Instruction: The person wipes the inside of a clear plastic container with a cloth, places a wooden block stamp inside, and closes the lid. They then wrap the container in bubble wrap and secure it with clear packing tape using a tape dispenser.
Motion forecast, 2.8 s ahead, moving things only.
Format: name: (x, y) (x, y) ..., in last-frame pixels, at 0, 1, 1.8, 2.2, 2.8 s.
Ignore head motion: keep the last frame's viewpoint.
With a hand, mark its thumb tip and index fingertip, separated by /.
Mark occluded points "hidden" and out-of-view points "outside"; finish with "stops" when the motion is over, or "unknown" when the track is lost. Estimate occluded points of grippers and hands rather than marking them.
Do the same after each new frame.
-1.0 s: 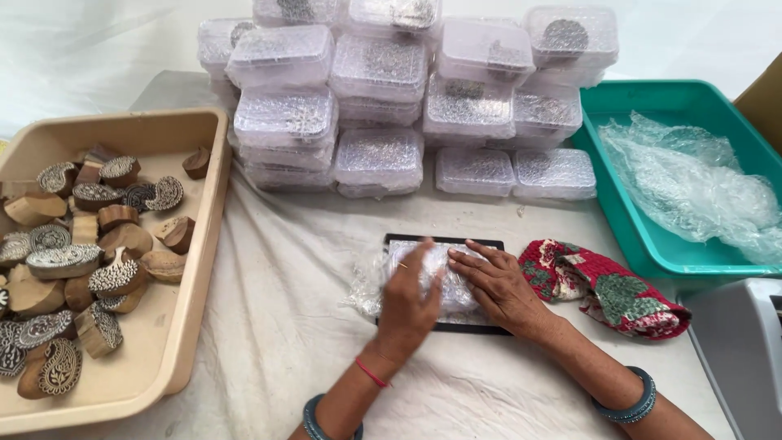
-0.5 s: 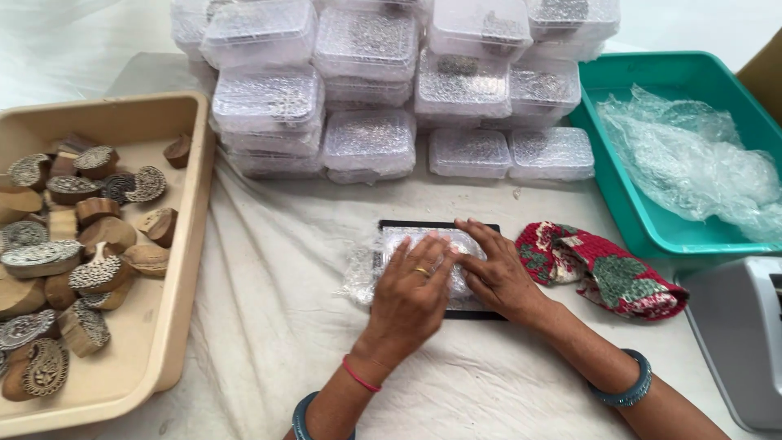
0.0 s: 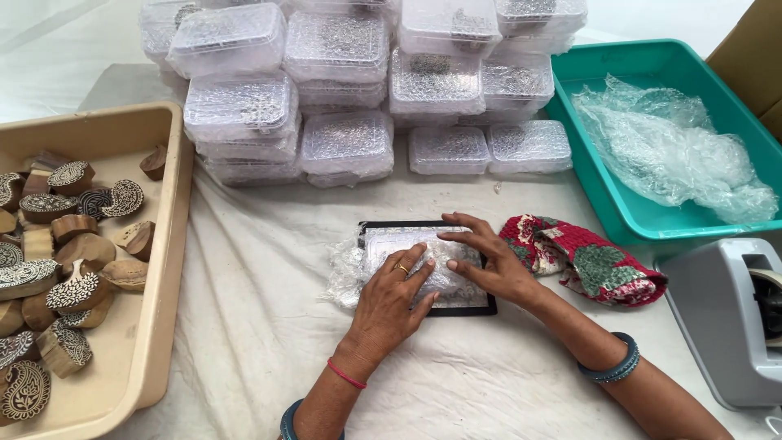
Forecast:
bubble wrap sheet around a clear plastic container: (413, 266) (404, 259) (403, 256) (402, 259) (396, 260)
left hand: (436, 296)/(429, 263) (432, 295)/(429, 261) (420, 292)/(423, 267) stops
right hand: (448, 271)/(436, 240) (594, 304)/(582, 277) outside outside outside

